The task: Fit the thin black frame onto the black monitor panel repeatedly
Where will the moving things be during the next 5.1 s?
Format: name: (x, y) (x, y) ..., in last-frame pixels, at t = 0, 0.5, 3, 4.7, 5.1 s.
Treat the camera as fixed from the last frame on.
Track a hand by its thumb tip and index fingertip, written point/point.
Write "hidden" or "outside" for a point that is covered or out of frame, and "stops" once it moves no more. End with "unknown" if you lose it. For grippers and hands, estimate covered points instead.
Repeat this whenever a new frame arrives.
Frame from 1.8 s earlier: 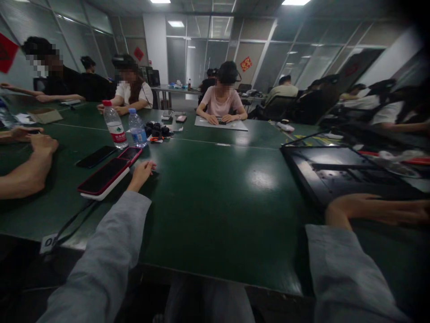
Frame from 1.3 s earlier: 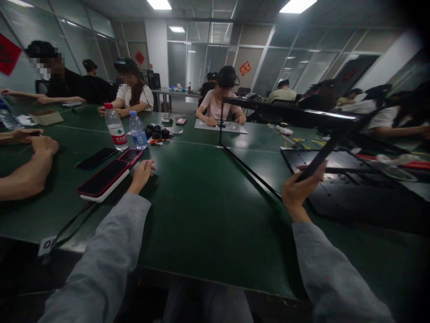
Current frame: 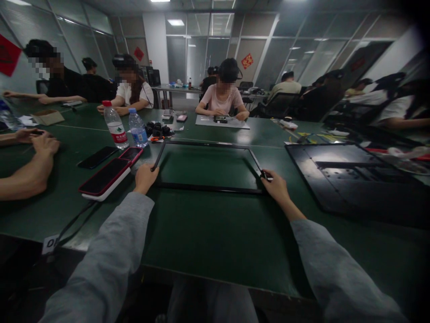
thin black monitor frame: (208, 166) (209, 169) (223, 134) (211, 159) (209, 159)
black monitor panel: (359, 178) (359, 178) hidden (211, 160) (209, 160)
left hand: (158, 168)/(157, 169) (160, 169)/(158, 171) (175, 169)/(168, 166) (172, 171)/(165, 160) (159, 162)/(155, 158)

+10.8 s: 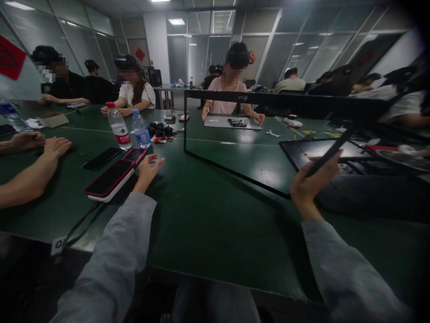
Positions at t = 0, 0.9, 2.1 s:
thin black monitor frame: (272, 139) (210, 161) (212, 168)
left hand: (163, 160)/(156, 157) (159, 167)/(159, 167) (161, 170)/(158, 167)
right hand: (306, 166)/(337, 151) (264, 174)/(264, 167) (264, 178)/(261, 169)

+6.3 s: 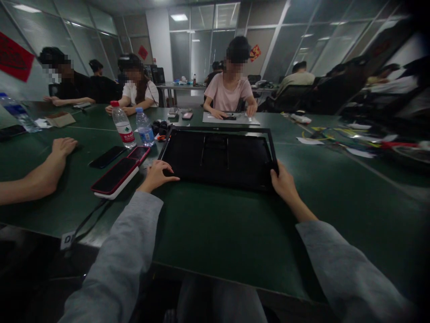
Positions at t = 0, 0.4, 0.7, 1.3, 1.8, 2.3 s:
left hand: (179, 177)/(172, 174) (165, 164)/(163, 160) (164, 165)/(161, 163) (167, 164)/(162, 164) (165, 164)/(162, 165) (182, 165)/(181, 159)
right hand: (271, 170)/(272, 159) (271, 171)/(271, 161) (275, 169)/(275, 163) (271, 168)/(273, 164) (276, 168)/(276, 163) (242, 171)/(249, 157)

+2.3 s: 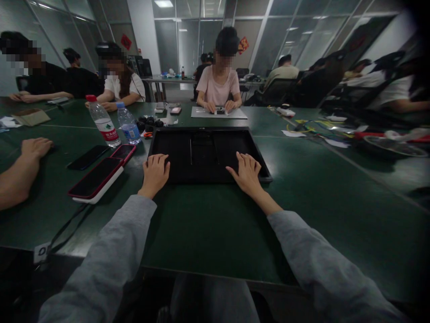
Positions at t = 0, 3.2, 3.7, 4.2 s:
thin black monitor frame: (205, 155) (348, 125) (255, 130) (209, 149)
black monitor panel: (205, 156) (348, 162) stops
left hand: (168, 163)/(168, 156) (147, 157)/(150, 159) (153, 155)/(147, 151) unknown
right hand: (229, 166)/(236, 152) (359, 168)/(403, 155) (296, 157)/(322, 141) (260, 166)/(266, 157)

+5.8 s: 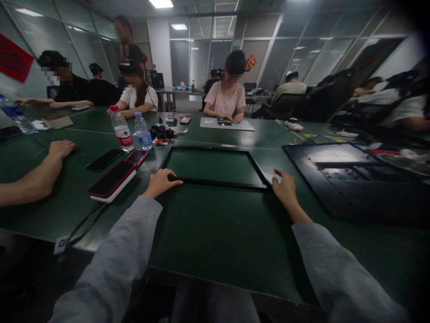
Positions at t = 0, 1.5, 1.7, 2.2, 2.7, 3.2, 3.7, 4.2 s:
thin black monitor frame: (213, 166) (217, 126) (226, 132) (223, 163) (218, 161) (218, 164) stops
black monitor panel: (359, 179) hidden (235, 163) (218, 163) (218, 163) (218, 165) stops
left hand: (182, 182)/(175, 179) (175, 165)/(168, 165) (176, 168)/(169, 166) (181, 178)/(176, 174) (181, 183)/(176, 180) (165, 168)/(165, 163) stops

